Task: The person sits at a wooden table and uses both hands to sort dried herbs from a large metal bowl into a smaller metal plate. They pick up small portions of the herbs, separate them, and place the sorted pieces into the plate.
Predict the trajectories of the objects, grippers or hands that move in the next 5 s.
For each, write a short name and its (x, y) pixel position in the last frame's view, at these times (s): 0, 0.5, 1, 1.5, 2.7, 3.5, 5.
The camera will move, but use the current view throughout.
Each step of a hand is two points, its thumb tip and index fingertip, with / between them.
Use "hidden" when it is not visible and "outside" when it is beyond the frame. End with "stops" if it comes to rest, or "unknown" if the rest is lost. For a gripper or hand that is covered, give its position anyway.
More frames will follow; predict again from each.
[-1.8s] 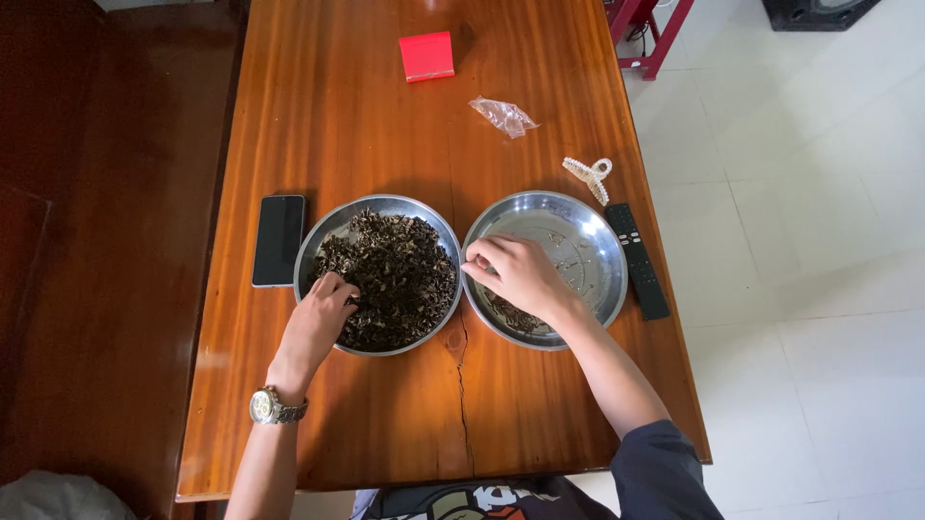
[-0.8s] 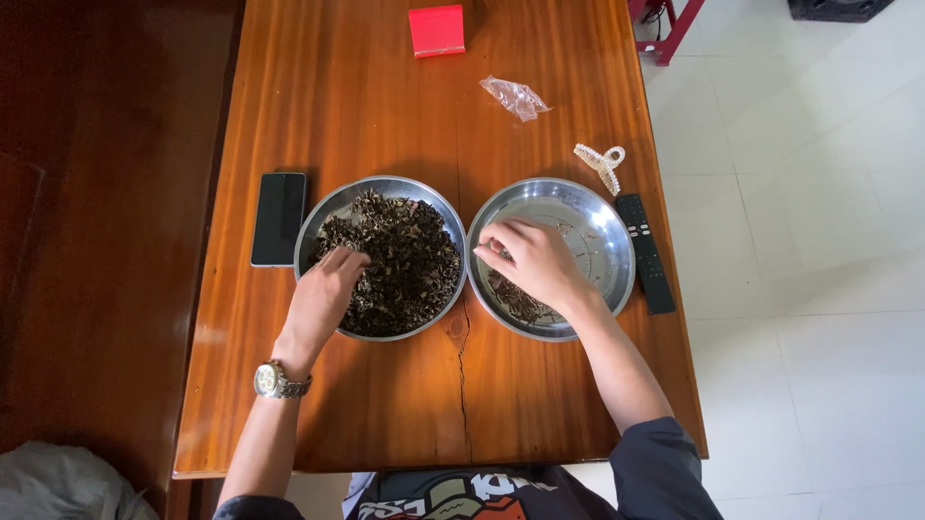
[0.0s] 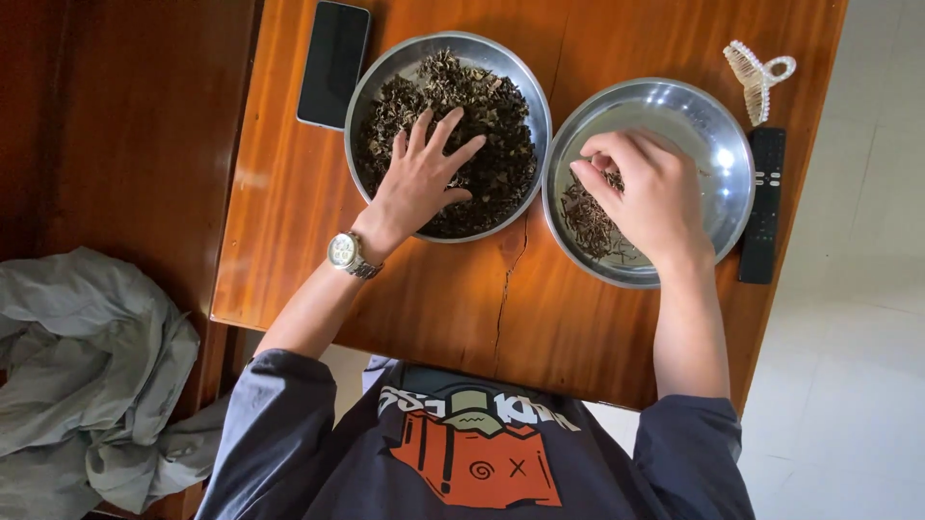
left hand: (466, 198)/(480, 143) (444, 170)/(474, 148) (420, 148)/(468, 146) (452, 130)/(452, 104) (399, 109)/(445, 104) (395, 97)/(440, 106) (382, 118)/(428, 112)
right hand: (572, 158)/(585, 152) (573, 159)/(587, 156) (574, 165)/(585, 160) (569, 169)/(579, 164) (466, 140)/(461, 130) (468, 141)/(469, 141) (438, 156)/(435, 155)

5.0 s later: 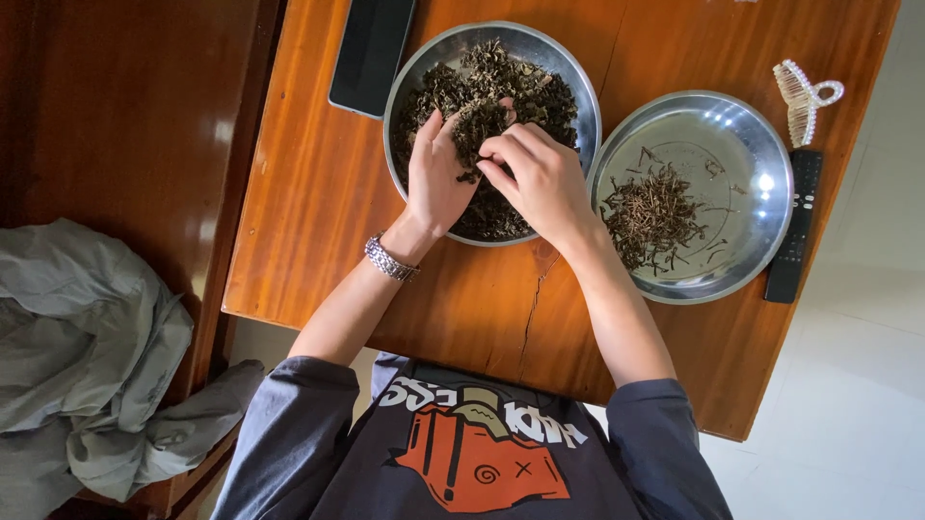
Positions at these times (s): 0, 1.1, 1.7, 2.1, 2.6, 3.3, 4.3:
left hand: (434, 114)/(472, 107) (441, 117)/(477, 103) (448, 115)/(493, 98) (457, 112)/(503, 100) (499, 152)/(509, 117) (496, 143)/(482, 112) (501, 121)/(473, 103)
right hand: (486, 158)/(485, 156) (492, 158)/(493, 161) (523, 149)/(522, 152) (635, 149)/(640, 158) (556, 150)/(552, 146) (509, 151)/(504, 145) (512, 152)/(507, 150)

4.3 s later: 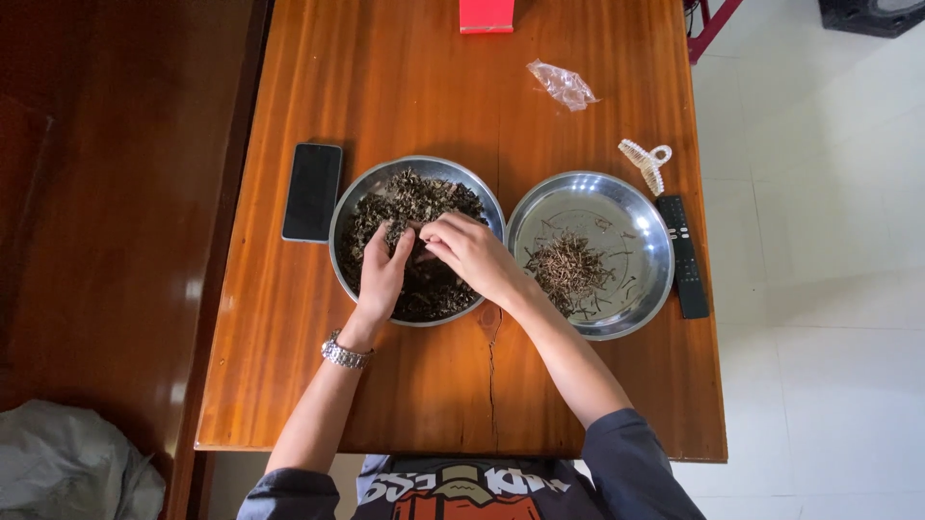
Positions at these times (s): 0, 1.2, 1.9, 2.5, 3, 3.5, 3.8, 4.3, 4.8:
left hand: (416, 224)/(396, 216) (388, 231)/(422, 215) (393, 234)/(425, 216) (393, 234)/(422, 215) (392, 233)/(424, 213) (374, 231)/(408, 212) (376, 230)/(413, 209) (373, 229)/(409, 210) (417, 240)/(423, 222)

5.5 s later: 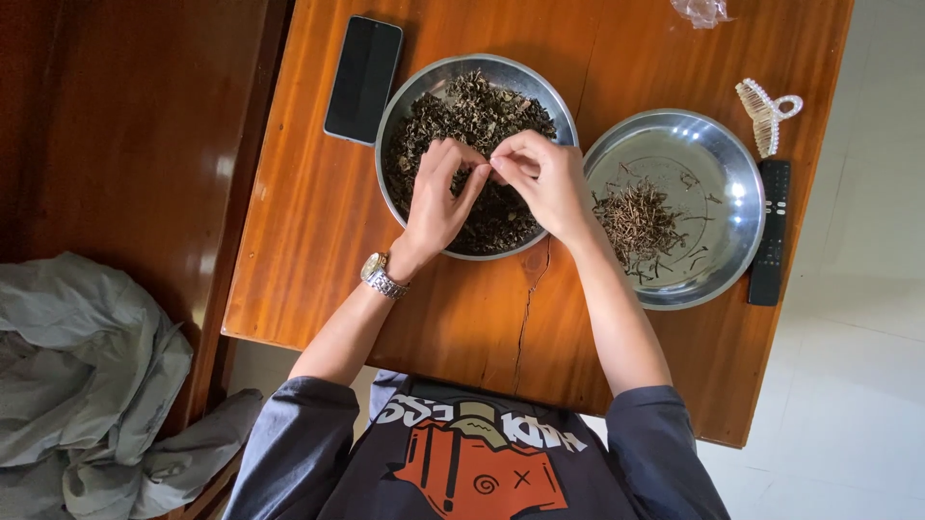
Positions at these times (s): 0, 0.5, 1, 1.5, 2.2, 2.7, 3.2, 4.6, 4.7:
left hand: (486, 166)/(484, 169) (460, 145)/(464, 138) (467, 152)/(455, 150) (457, 164)/(456, 157) (474, 170)/(474, 162) (483, 163)/(480, 164) (505, 206)/(505, 198) (483, 180)/(468, 185) (474, 178)/(476, 174)
right hand: (496, 158)/(495, 152) (551, 185)/(552, 177) (622, 223)/(618, 216) (623, 239)/(620, 239) (618, 244)/(618, 246) (611, 241)/(610, 243) (518, 209)/(512, 183) (652, 226)/(652, 222) (645, 219)/(644, 215)

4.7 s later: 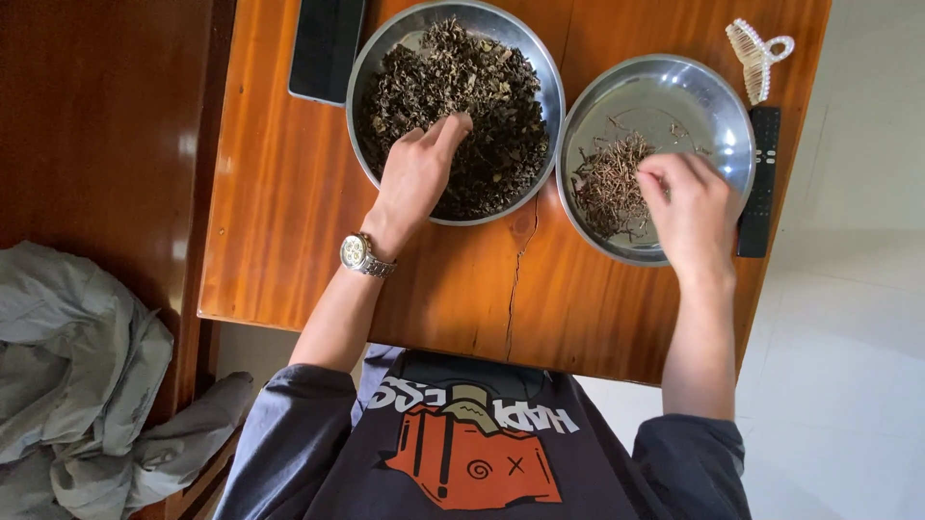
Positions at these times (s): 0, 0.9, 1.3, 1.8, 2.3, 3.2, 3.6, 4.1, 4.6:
left hand: (462, 134)/(464, 130) (473, 166)/(473, 148) (456, 158)/(458, 139) (439, 211)/(416, 184) (439, 194)/(424, 167) (451, 127)/(395, 64) (451, 109)/(417, 56) (474, 62)/(466, 43) (485, 221)/(475, 214)
right hand: (642, 171)/(641, 167) (496, 169)/(503, 165) (483, 157)/(488, 152) (480, 159)/(484, 155) (483, 158)/(489, 155) (464, 140)/(499, 69) (454, 122)/(485, 68) (456, 46)/(468, 61) (525, 174)/(520, 172)

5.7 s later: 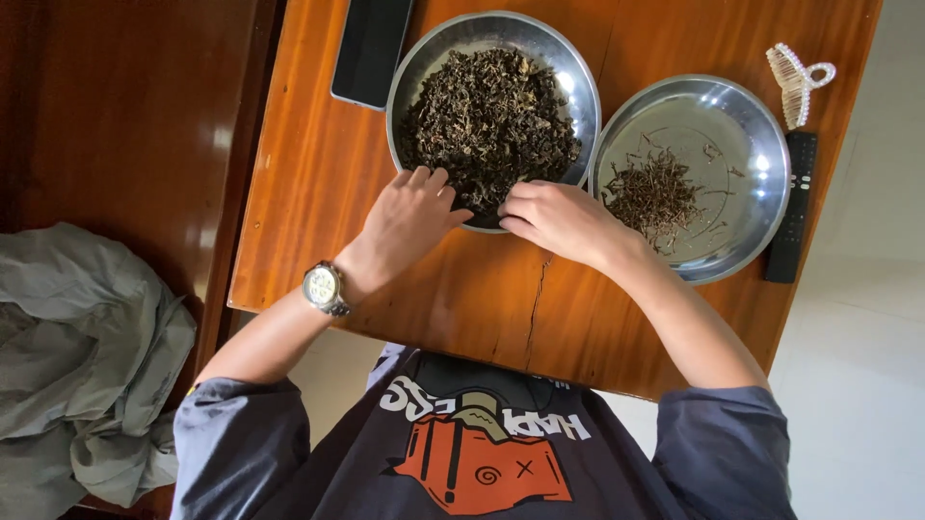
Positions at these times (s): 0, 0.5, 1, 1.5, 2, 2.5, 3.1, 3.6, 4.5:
left hand: (467, 216)/(441, 202) (453, 184)/(422, 166) (491, 148)/(467, 83) (485, 126)/(489, 80) (468, 113)/(467, 100) (479, 122)/(472, 109) (468, 109)/(463, 108) (462, 119)/(455, 113) (442, 106)/(445, 90)
right hand: (505, 223)/(510, 221) (492, 236)/(491, 221) (502, 157)/(503, 81) (506, 120)/(497, 90) (505, 141)/(504, 101) (525, 120)/(522, 104) (506, 93)/(501, 74) (496, 84)/(493, 75) (479, 76)/(482, 77)

